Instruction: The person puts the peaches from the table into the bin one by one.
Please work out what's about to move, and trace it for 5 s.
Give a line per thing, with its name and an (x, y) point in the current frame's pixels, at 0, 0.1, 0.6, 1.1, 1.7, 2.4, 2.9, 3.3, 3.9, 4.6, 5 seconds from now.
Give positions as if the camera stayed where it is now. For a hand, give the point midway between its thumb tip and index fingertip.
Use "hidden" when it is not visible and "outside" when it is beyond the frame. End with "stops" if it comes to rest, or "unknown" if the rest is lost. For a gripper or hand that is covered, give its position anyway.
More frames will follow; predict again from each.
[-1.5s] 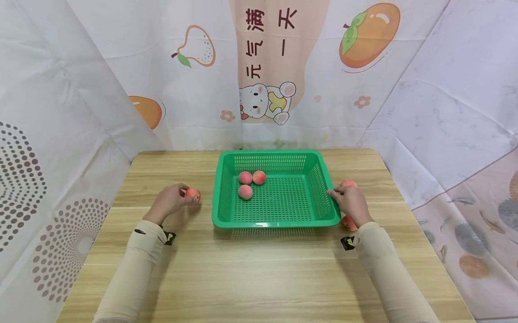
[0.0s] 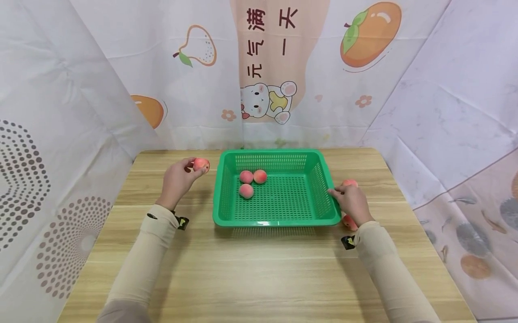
pink peach: (202, 166) (203, 166) (206, 164) (215, 161) (223, 161) (231, 158) (237, 156) (243, 158) (248, 162) (253, 172) (256, 177)
left hand: (204, 164) (205, 163) (209, 163) (219, 161) (227, 160) (235, 156) (240, 156) (247, 159) (254, 163) (257, 172) (261, 177)

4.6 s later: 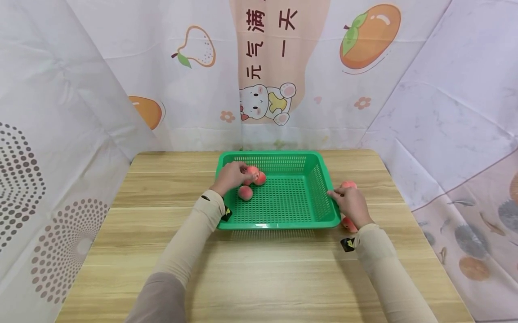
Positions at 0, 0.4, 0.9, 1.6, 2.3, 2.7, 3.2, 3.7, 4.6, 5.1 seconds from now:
pink peach: (252, 173) (255, 179) (258, 183) (260, 189) stops
left hand: (257, 174) (260, 179) (263, 183) (265, 193) (265, 192) (263, 191) (262, 187) (258, 178) (258, 164) (250, 163)

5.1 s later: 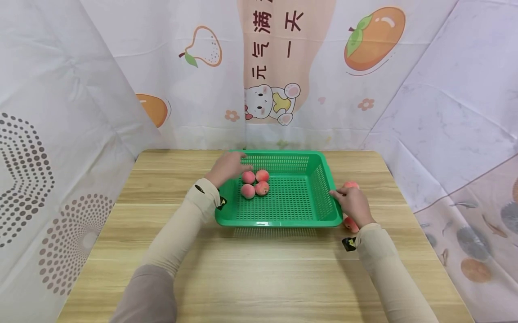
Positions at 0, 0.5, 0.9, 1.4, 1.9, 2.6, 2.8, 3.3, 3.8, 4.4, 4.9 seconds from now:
left hand: (253, 161) (240, 157) (235, 162) (227, 167) (225, 171) (228, 181) stops

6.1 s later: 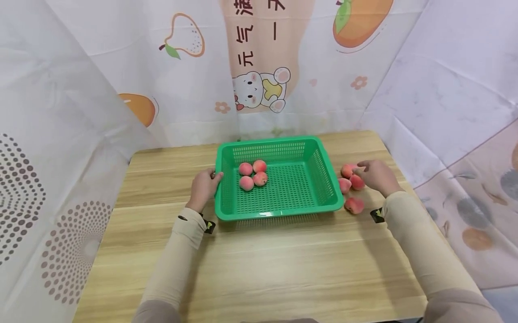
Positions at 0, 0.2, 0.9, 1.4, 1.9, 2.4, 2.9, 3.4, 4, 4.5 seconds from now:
pink peach: (358, 182) (358, 182) (358, 182) (356, 182) (356, 182) (356, 183) (355, 182) (361, 177) (358, 162) (344, 148)
right hand: (362, 169) (363, 174) (361, 180) (360, 181) (358, 183) (358, 183) (359, 182) (368, 176) (364, 158) (349, 145)

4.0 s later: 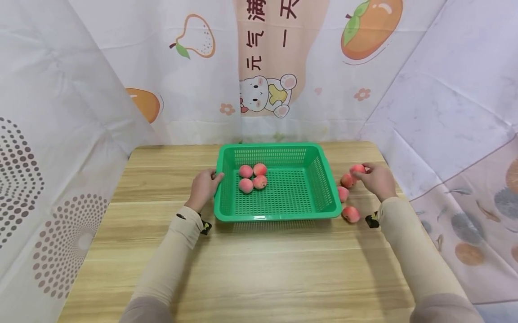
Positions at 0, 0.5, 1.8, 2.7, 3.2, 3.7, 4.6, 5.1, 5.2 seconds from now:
pink peach: (358, 171) (345, 157) (316, 151) (310, 153) (302, 156) (296, 161) (289, 172) stops
right hand: (364, 168) (350, 154) (322, 149) (314, 152) (306, 155) (300, 160) (292, 172) stops

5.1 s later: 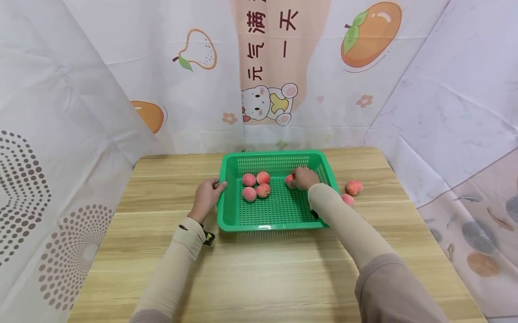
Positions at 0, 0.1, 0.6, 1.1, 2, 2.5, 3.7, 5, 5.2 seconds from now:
right hand: (295, 179) (295, 180) (299, 184) (297, 181) (299, 179) (297, 170) (336, 151) (359, 190) (359, 189)

